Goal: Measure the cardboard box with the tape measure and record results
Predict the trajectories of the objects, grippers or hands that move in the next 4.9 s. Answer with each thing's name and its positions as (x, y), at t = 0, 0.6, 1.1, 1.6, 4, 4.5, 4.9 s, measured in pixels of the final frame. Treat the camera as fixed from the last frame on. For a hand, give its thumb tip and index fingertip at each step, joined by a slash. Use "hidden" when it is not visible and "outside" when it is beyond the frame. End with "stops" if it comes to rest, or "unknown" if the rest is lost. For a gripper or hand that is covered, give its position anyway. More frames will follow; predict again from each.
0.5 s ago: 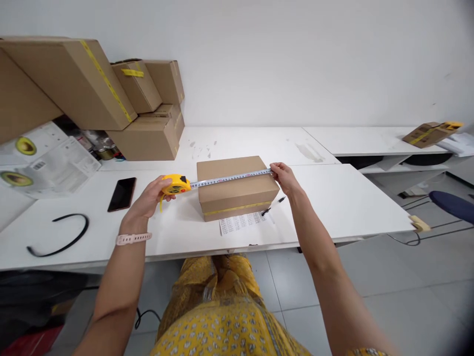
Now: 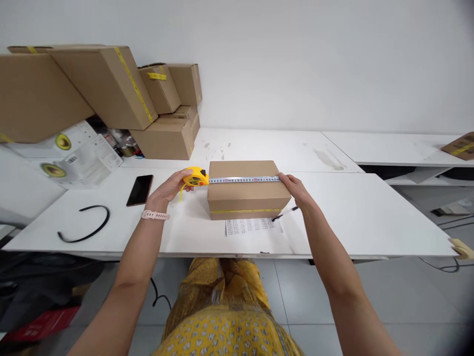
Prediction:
yellow tape measure: (196, 178) (237, 247) (268, 238) (247, 239) (242, 249) (213, 262) (233, 292)
cardboard box with yellow tape stripe: (247, 189) (247, 189) (247, 189) (247, 189) (243, 176) (240, 205) (241, 210)
left hand: (195, 171)/(200, 174) (242, 253)/(247, 229) (277, 232)/(272, 229) (258, 249)/(252, 226) (250, 264)/(250, 240) (220, 285)/(224, 244) (234, 319)/(247, 264)
right hand: (279, 173)/(277, 181) (281, 153)/(280, 163) (269, 175)/(263, 176) unknown

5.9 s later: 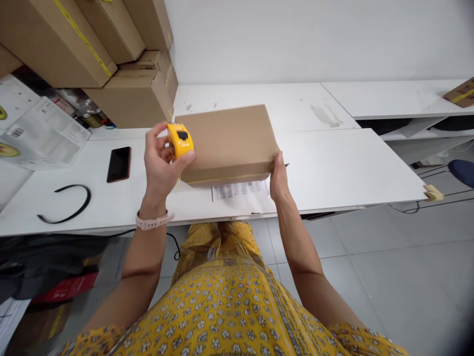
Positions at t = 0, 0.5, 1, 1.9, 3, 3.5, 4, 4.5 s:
yellow tape measure: (181, 142) (205, 132) stops
pen with black cap: (287, 165) (287, 165) (283, 182) (257, 192) (255, 188) stops
left hand: (197, 153)/(170, 124) (212, 144)/(207, 126) (233, 206)/(235, 197) (237, 215)/(239, 200) stops
right hand: (277, 152)/(267, 138) (282, 143)/(270, 145) (286, 171)/(288, 170) (242, 185)/(242, 195) (242, 190)/(247, 196) stops

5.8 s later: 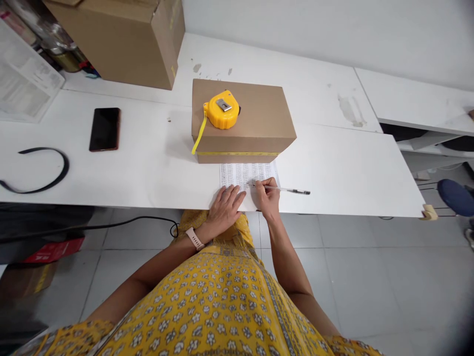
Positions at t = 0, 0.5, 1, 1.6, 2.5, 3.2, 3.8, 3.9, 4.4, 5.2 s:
yellow tape measure: (223, 110) (223, 110) (223, 110) (223, 110) (223, 110) (223, 110) (223, 110) (223, 110) (224, 109) (182, 77)
pen with black cap: (283, 189) (276, 185) (275, 185) (275, 184) (276, 185) (276, 185) (300, 186) (297, 185) (317, 208) (317, 208)
left hand: (240, 210)/(244, 193) (240, 209)/(244, 192) (240, 210)/(244, 193) (240, 209)/(244, 193) (240, 209)/(244, 193) (240, 209)/(244, 193) (238, 213)/(242, 198) (240, 213)/(244, 200) (236, 122)/(219, 93) (188, 57)/(194, 68)
right hand: (257, 182)/(260, 188) (253, 185)/(258, 190) (253, 185)/(257, 190) (252, 186)/(258, 190) (254, 185)/(259, 190) (254, 185)/(259, 190) (297, 176)/(293, 171) (301, 178)/(295, 170) (326, 161)/(324, 148) (313, 91)/(313, 112)

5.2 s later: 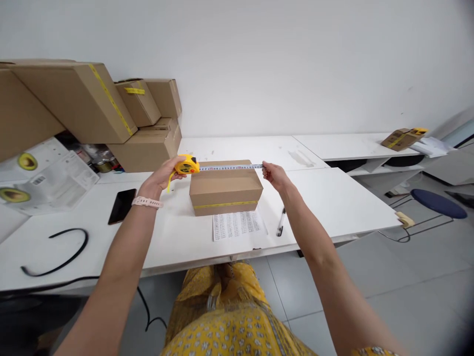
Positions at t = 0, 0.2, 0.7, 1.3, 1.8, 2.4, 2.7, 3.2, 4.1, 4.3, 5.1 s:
yellow tape measure: (186, 166) (175, 171) (177, 176) (229, 229) (236, 214) (195, 221) (182, 205) (218, 209) (228, 228) (229, 227) (222, 264)
cardboard box with yellow tape stripe: (225, 187) (225, 187) (225, 187) (225, 187) (225, 187) (225, 187) (224, 185) (225, 173) (224, 174) (224, 173) (226, 199)
left hand: (189, 158)/(192, 161) (177, 163)/(180, 166) (179, 167)/(181, 172) (233, 222)/(237, 218) (242, 203)/(242, 206) (208, 221)/(197, 209) (188, 203)/(186, 194) (225, 215)/(221, 201) (236, 232)/(232, 219) (236, 231)/(233, 219) (231, 281)/(227, 246)
right hand: (259, 159)/(265, 168) (255, 166)/(262, 174) (250, 169)/(256, 178) (234, 149)/(236, 157) (225, 160)/(230, 163) (259, 149)/(252, 156) (250, 177)/(250, 170) (247, 157)/(239, 149) (242, 156)/(230, 151) (242, 156)/(231, 151) (249, 217)/(247, 201)

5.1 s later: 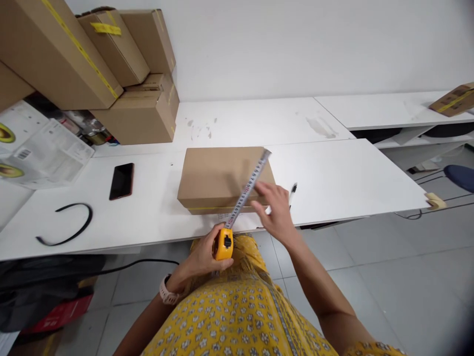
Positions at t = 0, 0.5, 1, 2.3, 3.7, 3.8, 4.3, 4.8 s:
yellow tape measure: (224, 244) (234, 251) (223, 209) (222, 148) stops
pen with black cap: (292, 195) (292, 195) (292, 195) (288, 195) (266, 205) (266, 206) (261, 206) (262, 204)
left hand: (232, 260)/(229, 226) (241, 274)/(236, 224) (233, 226)/(215, 195) (252, 232)/(253, 223) (248, 230)/(253, 221) stops
right hand: (254, 201)/(252, 182) (270, 228)/(261, 221) (245, 227)/(240, 217) (287, 197)/(286, 191) (252, 206)/(259, 212) stops

